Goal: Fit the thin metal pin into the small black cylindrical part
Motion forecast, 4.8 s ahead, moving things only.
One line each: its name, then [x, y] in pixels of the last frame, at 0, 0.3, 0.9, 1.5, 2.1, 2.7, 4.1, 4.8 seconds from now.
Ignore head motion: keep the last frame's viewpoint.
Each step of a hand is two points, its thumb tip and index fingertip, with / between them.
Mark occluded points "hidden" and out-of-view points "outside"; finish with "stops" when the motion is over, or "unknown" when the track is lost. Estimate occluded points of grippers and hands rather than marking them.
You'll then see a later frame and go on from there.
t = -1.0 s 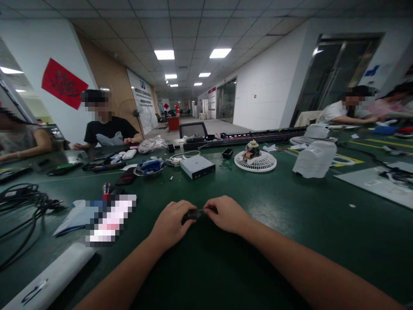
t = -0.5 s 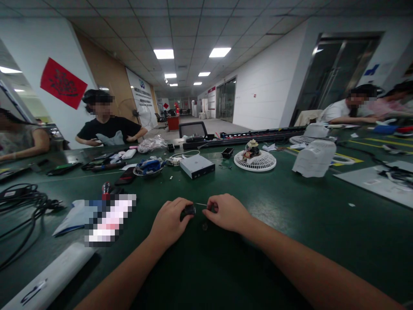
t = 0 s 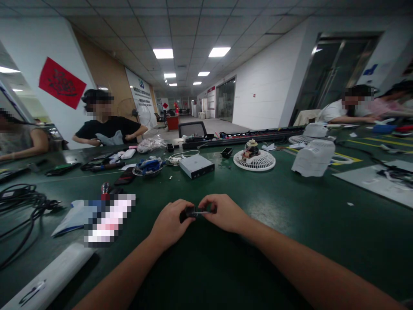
thin metal pin tool with dark handle: [206, 212] [206, 208] [205, 207] [206, 209] [207, 221] [207, 210] [206, 203] [207, 209]
left hand: [191, 218]/[195, 209] [195, 220]/[197, 208] [196, 223]/[198, 212] [193, 220]/[195, 209] [187, 212]/[188, 202] [193, 221]/[197, 211] [189, 214]/[192, 204] [190, 218]/[195, 208]
right hand: [204, 214]/[199, 210] [202, 214]/[197, 212] [200, 215]/[199, 209] [207, 211]/[203, 210] [202, 231]/[204, 218] [204, 214]/[199, 212] [205, 206]/[203, 207] [205, 212]/[203, 213]

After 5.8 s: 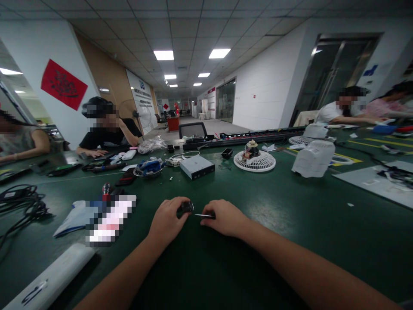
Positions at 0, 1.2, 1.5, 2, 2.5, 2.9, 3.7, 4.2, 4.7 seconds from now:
small black cylindrical part: [185, 208] [192, 216] [193, 213] [191, 210] [192, 212] [189, 216] [190, 218] [184, 211] [190, 215]
thin metal pin tool with dark handle: [206, 216] [206, 207] [205, 207] [204, 208] [203, 208] [205, 211] [212, 206] [204, 209] [205, 207]
left hand: [186, 213]/[190, 203] [195, 222]/[199, 214] [194, 218]/[198, 210] [190, 216]/[189, 213] [190, 219]/[191, 216] [191, 218]/[192, 217] [188, 219]/[196, 218] [181, 216]/[188, 202] [195, 221]/[199, 209]
right hand: [203, 223]/[204, 220] [201, 214]/[201, 213] [201, 211]/[200, 207] [206, 211]/[200, 209] [205, 212]/[200, 211] [206, 213]/[201, 215] [217, 206]/[214, 209] [202, 218]/[202, 217] [200, 212]/[198, 211]

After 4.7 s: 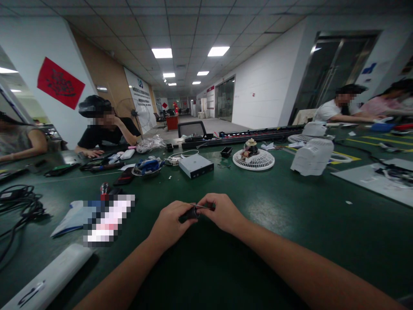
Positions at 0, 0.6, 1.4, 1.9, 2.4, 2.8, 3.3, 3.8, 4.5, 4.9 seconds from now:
left hand: [194, 220]/[197, 208] [195, 223]/[200, 213] [190, 216]/[193, 203] [189, 218]/[196, 208] [185, 212]/[188, 201] [193, 222]/[197, 208] [195, 225]/[199, 211] [191, 213]/[191, 200] [189, 218]/[195, 208] [190, 218]/[194, 207]
right hand: [199, 211]/[197, 210] [199, 217]/[199, 211] [204, 207]/[201, 206] [204, 214]/[203, 215] [201, 217]/[199, 215] [201, 212]/[199, 211] [199, 214]/[200, 215] [205, 201]/[205, 204] [204, 210]/[204, 211] [203, 211]/[203, 213]

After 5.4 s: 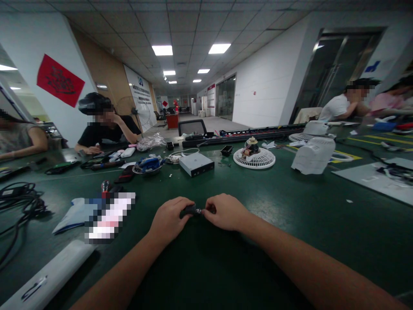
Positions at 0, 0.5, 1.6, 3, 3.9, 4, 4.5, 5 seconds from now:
left hand: [189, 215]/[194, 205] [184, 210]/[187, 201] [196, 220]/[198, 207] [190, 217]/[195, 208] [188, 213]/[190, 204] [191, 216]/[193, 204] [194, 221]/[198, 209] [195, 219]/[195, 213]
right hand: [204, 212]/[207, 213] [200, 213]/[197, 211] [202, 215]/[198, 207] [206, 213]/[204, 214] [202, 211]/[199, 209] stops

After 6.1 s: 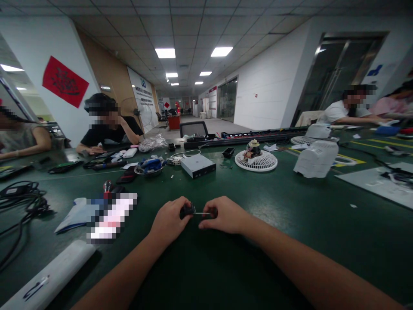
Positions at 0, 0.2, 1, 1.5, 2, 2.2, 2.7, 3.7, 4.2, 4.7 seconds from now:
small black cylindrical part: [187, 211] [187, 210] [196, 213] [188, 209] [189, 215] [191, 213] [188, 211] [194, 212] [190, 208] [188, 211]
thin metal pin tool with dark handle: [205, 214] [205, 220] [206, 204] [205, 202] [206, 211] [208, 210] [207, 214] [208, 202] [204, 202] [205, 210]
left hand: [188, 216]/[191, 209] [189, 215]/[190, 207] [196, 222]/[196, 216] [192, 213]/[190, 208] [191, 217]/[193, 212] [191, 218]/[194, 211] [188, 214]/[194, 203] [198, 220]/[201, 204] [192, 214]/[195, 204] [191, 216]/[194, 206]
right hand: [201, 228]/[205, 221] [204, 226]/[202, 221] [200, 213]/[202, 212] [205, 203]/[204, 203] [206, 212]/[204, 212] [207, 212]/[205, 213] [207, 224]/[210, 220] [203, 208]/[203, 208] [203, 206]/[201, 203] [207, 213]/[202, 213]

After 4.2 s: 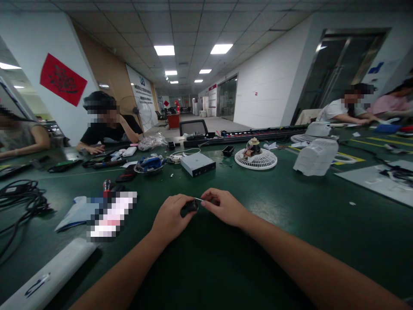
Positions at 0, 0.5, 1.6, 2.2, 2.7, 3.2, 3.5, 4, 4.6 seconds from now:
thin metal pin tool with dark handle: [204, 201] [205, 208] [207, 207] [204, 214] [207, 204] [204, 208] [204, 198] [199, 204] [200, 196]
left hand: [192, 212]/[194, 202] [190, 214]/[194, 204] [191, 216]/[199, 208] [186, 211]/[191, 202] [195, 217]/[199, 205] [195, 218]/[200, 209] [187, 211]/[189, 204] [186, 210]/[192, 204] [186, 203]/[192, 197]
right hand: [202, 204]/[201, 201] [207, 211]/[202, 211] [206, 210]/[203, 212] [200, 220]/[200, 216] [203, 208]/[200, 208] [202, 212]/[202, 208] [205, 201]/[201, 199] [203, 208]/[200, 208] [202, 200]/[200, 201]

